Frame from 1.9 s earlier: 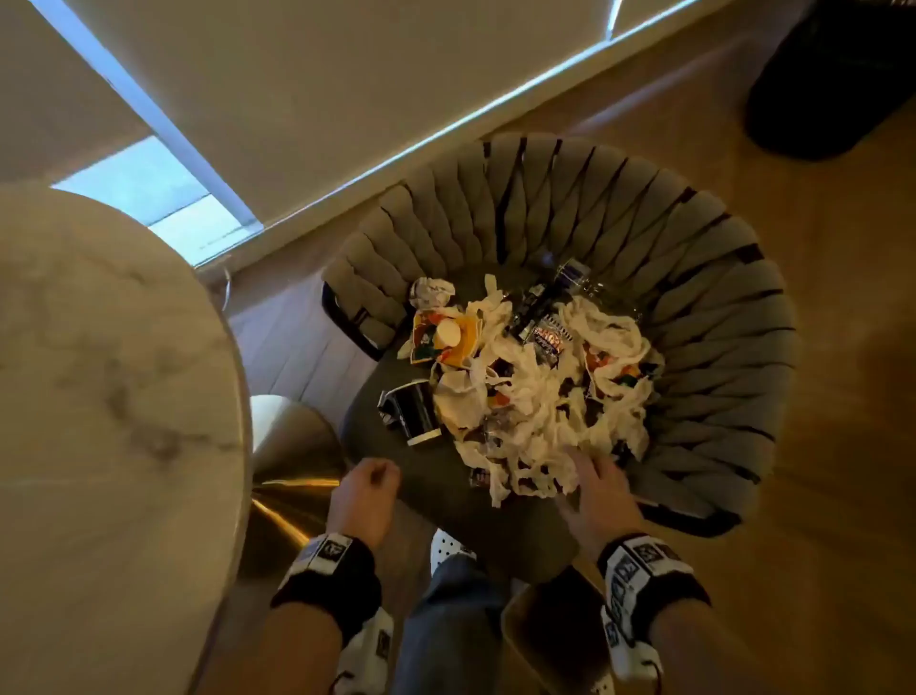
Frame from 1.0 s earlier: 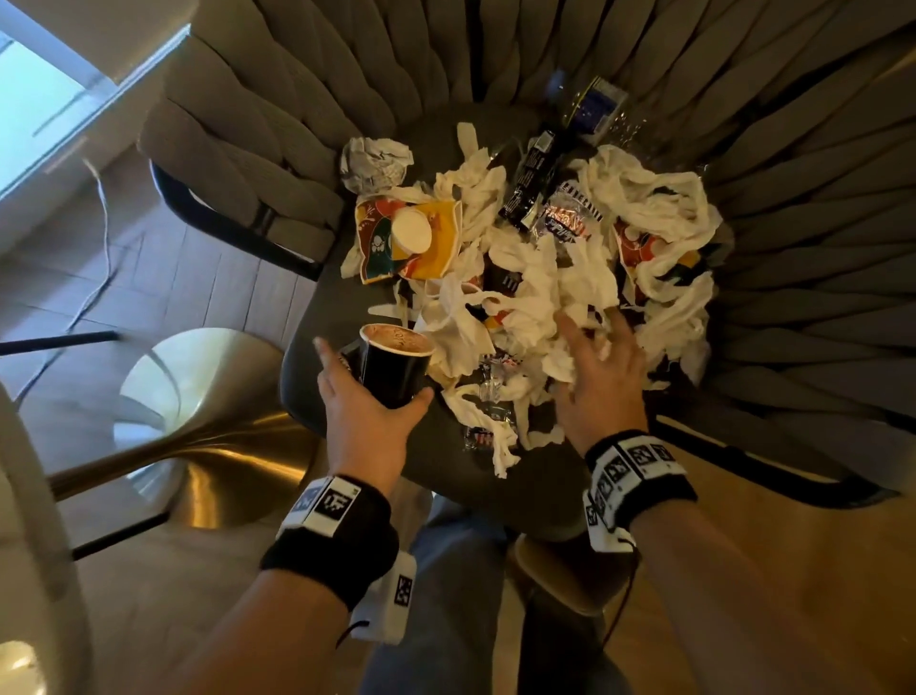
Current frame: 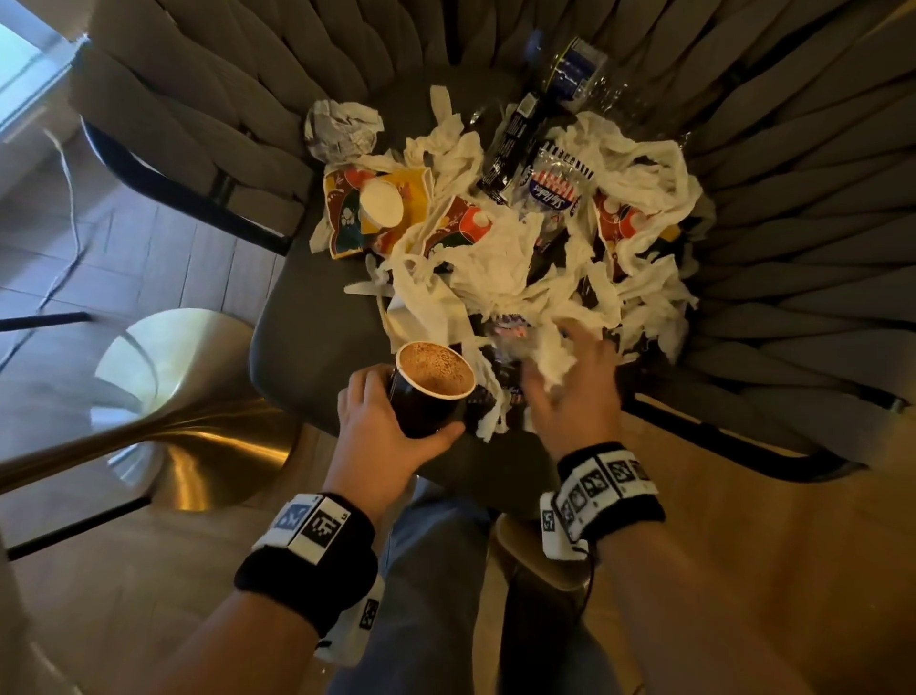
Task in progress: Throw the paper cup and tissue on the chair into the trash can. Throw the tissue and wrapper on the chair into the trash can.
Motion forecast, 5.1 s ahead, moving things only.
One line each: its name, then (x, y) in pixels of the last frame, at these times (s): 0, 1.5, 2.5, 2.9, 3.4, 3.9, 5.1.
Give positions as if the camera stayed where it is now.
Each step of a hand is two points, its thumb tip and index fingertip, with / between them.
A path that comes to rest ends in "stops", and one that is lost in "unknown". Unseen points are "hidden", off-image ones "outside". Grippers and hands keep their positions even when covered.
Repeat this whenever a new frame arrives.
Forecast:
black paper cup: (428, 387) (423, 484) (554, 571) (549, 535) (577, 591) hidden hidden
tissue with striped wrapper: (537, 348) (562, 397) (581, 539) (571, 538) (592, 610) hidden hidden
tissue bunch with yellow packaging: (432, 294) (432, 294) (432, 294) (432, 294) (432, 294) (432, 294) (443, 355)
crumpled white tissue wad: (497, 265) (497, 265) (497, 265) (497, 265) (497, 265) (497, 265) (534, 321)
left hand: (459, 428)/(397, 366) (455, 514)/(384, 451) (574, 592)/(530, 562) (574, 559)/(522, 516) (516, 565)/(515, 561) (438, 369)/(392, 332) (432, 383)/(416, 328)
right hand: (526, 369)/(561, 320) (573, 422)/(620, 352) (582, 555)/(590, 537) (577, 524)/(584, 506) (615, 526)/(612, 540) (484, 333)/(547, 290) (500, 398)/(517, 366)

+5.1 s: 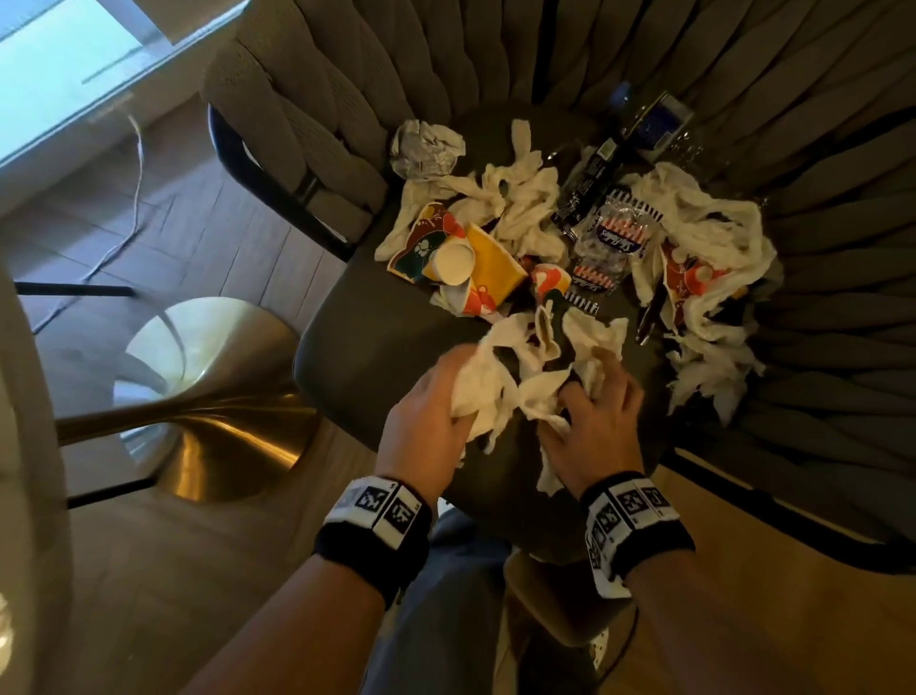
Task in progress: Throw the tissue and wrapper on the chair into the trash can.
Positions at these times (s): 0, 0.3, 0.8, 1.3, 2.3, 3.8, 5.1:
tissue bunch with yellow packaging: (490, 380) (533, 369) (509, 362) (479, 390) (552, 372) (518, 385) (583, 597)
crumpled white tissue wad: (580, 358) (578, 384) (598, 381) (661, 378) (705, 377) (717, 445) (701, 624)
left hand: (480, 407)/(472, 349) (534, 374)/(551, 342) (503, 391)/(506, 332) (477, 428)/(460, 381) (542, 402)/(544, 347) (529, 409)/(491, 339) (598, 622)/(573, 584)
right hand: (540, 433)/(561, 402) (561, 409)/(580, 369) (604, 385)/(601, 382) (655, 374)/(694, 364) (713, 376)/(716, 368) (730, 436)/(730, 420) (702, 635)/(728, 617)

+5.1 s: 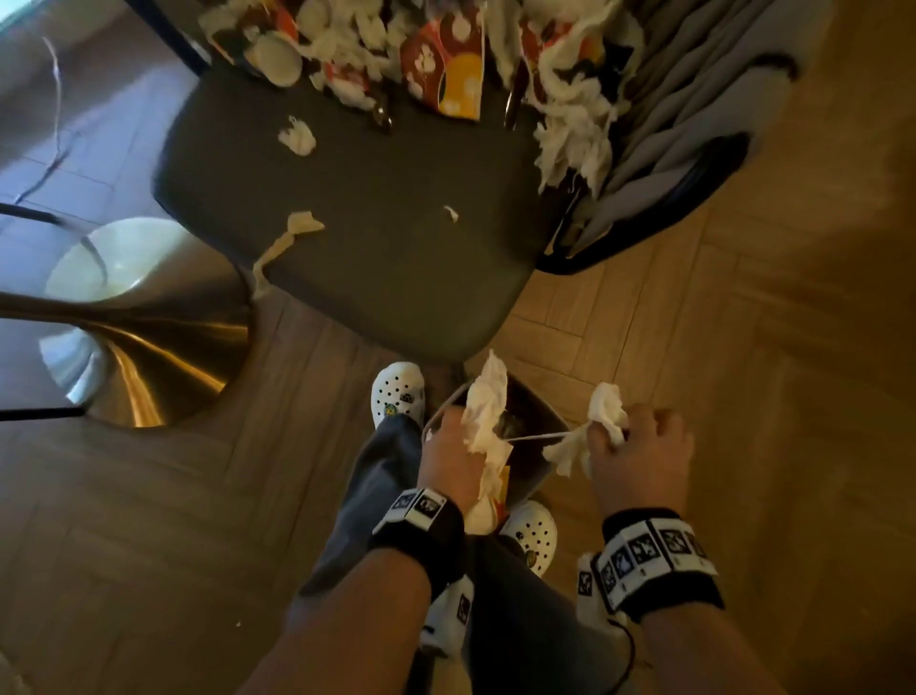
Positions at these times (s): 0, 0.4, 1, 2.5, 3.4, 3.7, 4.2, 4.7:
tissue bunch with yellow packaging: (487, 430) (483, 410) (466, 404) stops
crumpled white tissue wad: (597, 423) (515, 416) (498, 419) hidden hidden hidden hidden hidden
bunch of tissue scraps and small wrapper: (346, 79) (346, 79) (346, 79) (346, 79) (361, 89) (380, 72) (356, 108) (319, 136)
long twisted white tissue: (575, 93) (575, 93) (575, 93) (549, 108) (517, 116) (503, 162) (501, 204) (476, 135)
crushed colorful paper cup: (445, 64) (445, 64) (445, 64) (445, 64) (445, 64) (445, 64) (410, 160) (422, 160)
colorful paper cup with striped cracker wrapper: (551, 50) (551, 50) (551, 50) (551, 50) (551, 50) (526, 57) (504, 33) (504, 33)
left hand: (495, 440)/(473, 413) (498, 435)/(463, 402) (413, 344)/(416, 336) (308, 89)/(317, 112) (342, 125)/(338, 117) (417, 100)/(377, 79) (354, 116)/(352, 95) (311, 119)/(327, 123)
right hand: (593, 425)/(624, 414) (502, 421)/(540, 418) (516, 403)/(513, 408) (485, 133)/(494, 125) (464, 103)/(488, 92) (455, 199)/(481, 152) (493, 207)/(513, 186) (495, 44)/(487, 62)

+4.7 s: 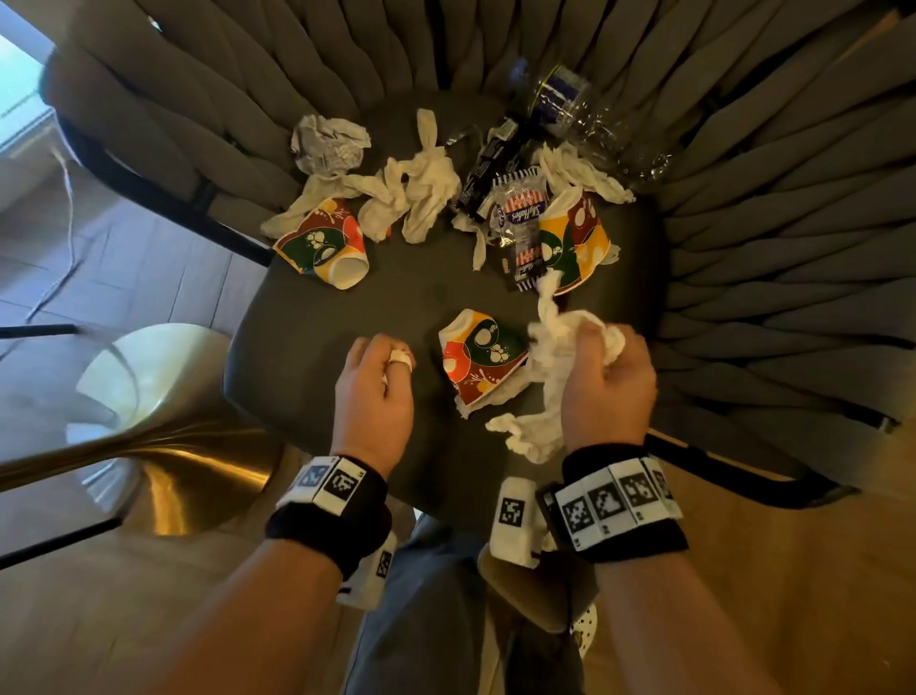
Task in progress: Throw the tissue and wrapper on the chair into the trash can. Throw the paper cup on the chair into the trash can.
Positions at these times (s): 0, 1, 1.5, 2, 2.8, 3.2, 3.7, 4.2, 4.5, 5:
bunch of tissue scraps and small wrapper: (399, 358) (504, 593) (532, 563) hidden hidden hidden hidden hidden hidden hidden
long twisted white tissue: (555, 365) (613, 608) (558, 550) (540, 554) (540, 554) (540, 554) (540, 554) (540, 554) hidden hidden
crushed colorful paper cup: (323, 244) (323, 244) hidden hidden (329, 240) (351, 256) (453, 454) (532, 582) (542, 566) (518, 564)
crushed colorful paper cup: (482, 357) (482, 357) (482, 357) (482, 357) (468, 357) (524, 338) (527, 455) (580, 582) (566, 567) (545, 558)
left hand: (396, 353)/(409, 350) (505, 556)/(517, 582) (540, 559)/(537, 549) (551, 573)/(546, 581) (305, 237)/(273, 206) (386, 265)/(307, 235) (453, 454)/(437, 442) (528, 590)/(520, 570) (550, 594)/(531, 570) (459, 478)/(456, 499)
right hand: (587, 322)/(576, 330) (634, 575)/(622, 579) (560, 562)/(576, 539) (570, 569)/(575, 566) (457, 366)/(487, 300) (513, 334)/(531, 311) (526, 456)/(534, 439) (586, 589)/(591, 566) (571, 585)/(583, 552) (540, 449)/(541, 433)

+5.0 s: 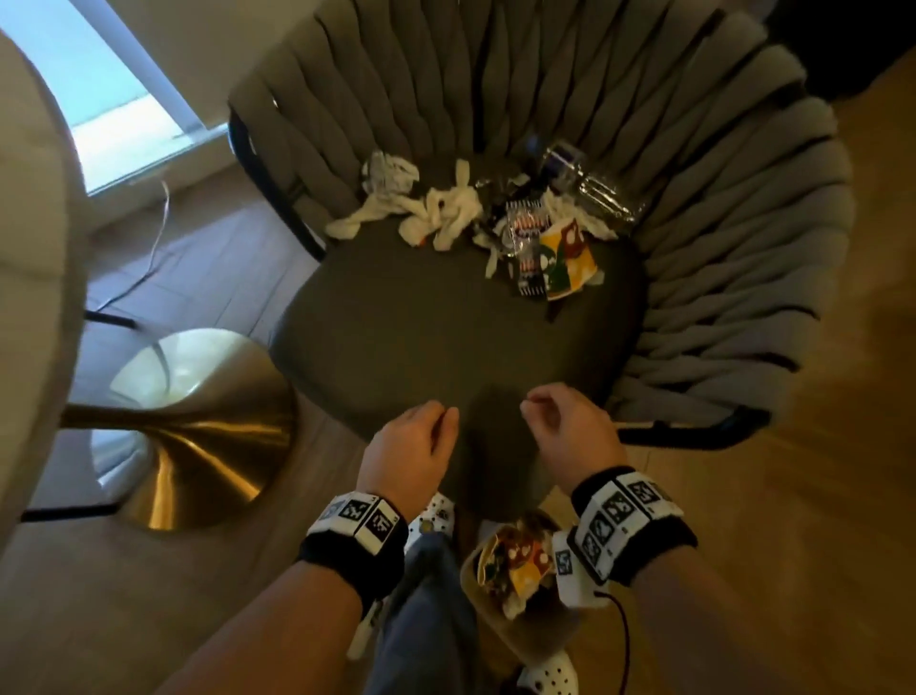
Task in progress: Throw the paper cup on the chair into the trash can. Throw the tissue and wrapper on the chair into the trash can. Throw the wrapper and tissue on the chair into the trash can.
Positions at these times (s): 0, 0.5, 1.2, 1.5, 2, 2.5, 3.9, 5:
colorful paper cup with striped cracker wrapper: (561, 258) (541, 257) (541, 276) (531, 268) (548, 283) (564, 332) (537, 562) (537, 562)
white tissue strips with crumpled paper: (432, 212) (431, 208) (405, 203) (435, 259) (442, 289) (472, 360) (511, 597) (511, 597)
crumpled white paper ball: hidden hidden hidden hidden (535, 229) (535, 229) (535, 229) (551, 298)
left hand: (456, 414)/(451, 437) (418, 215)/(377, 169) (391, 223)/(396, 195) (425, 273)/(429, 237) (427, 292)/(440, 268) (463, 363)/(476, 341) (500, 557)/(500, 556) (524, 259)/(530, 186)
right hand: (526, 403)/(528, 396) (517, 292)/(552, 248) (514, 292)/(555, 267) (516, 249)/(569, 229) (562, 271)/(563, 261) (587, 311)/(567, 324) (557, 558)/(565, 562) (529, 311)/(557, 279)

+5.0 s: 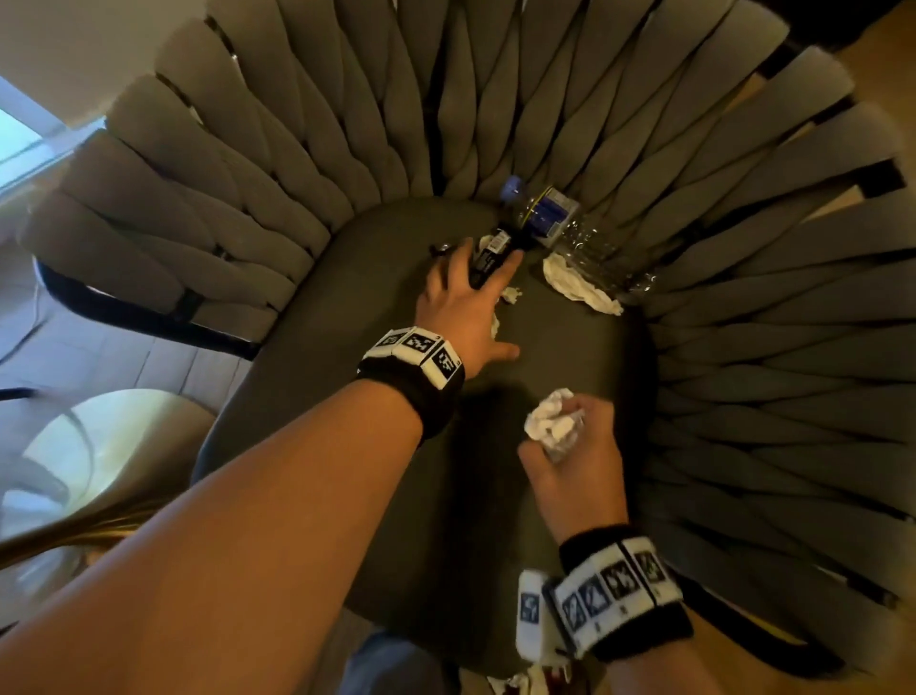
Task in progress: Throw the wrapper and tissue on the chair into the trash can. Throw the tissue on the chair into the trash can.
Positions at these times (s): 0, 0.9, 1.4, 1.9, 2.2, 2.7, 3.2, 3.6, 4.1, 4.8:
black snack wrapper: (491, 255) (412, 464) (501, 662) (518, 664) (509, 636) (518, 684) stops
crumpled white paper ball: (554, 423) (551, 452) (550, 621) (560, 663) (548, 664) stops
tiny tissue scrap: (511, 295) (511, 295) (511, 295) (511, 295) (511, 295) (511, 295) (511, 295) (483, 304) (470, 379) (447, 507)
short folded white tissue: (580, 285) (580, 285) (580, 285) (580, 285) (580, 285) (580, 285) (580, 285) (572, 280) (563, 294) (551, 351)
left hand: (512, 352)/(513, 255) (384, 477)/(398, 484) (477, 664)/(485, 683) (535, 691)/(532, 680) (540, 685)/(529, 651) outside (470, 408)/(475, 371) (478, 326)/(495, 313) (468, 422)/(472, 419) (458, 509)/(463, 501)
right hand: (528, 444)/(561, 405) (531, 474)/(561, 442) (535, 673)/(547, 613) outside/(561, 655) outside/(552, 637) (585, 693)/outside (546, 341)/(558, 315) (564, 318)/(564, 300) (565, 330)/(565, 323) (561, 374)/(572, 385)

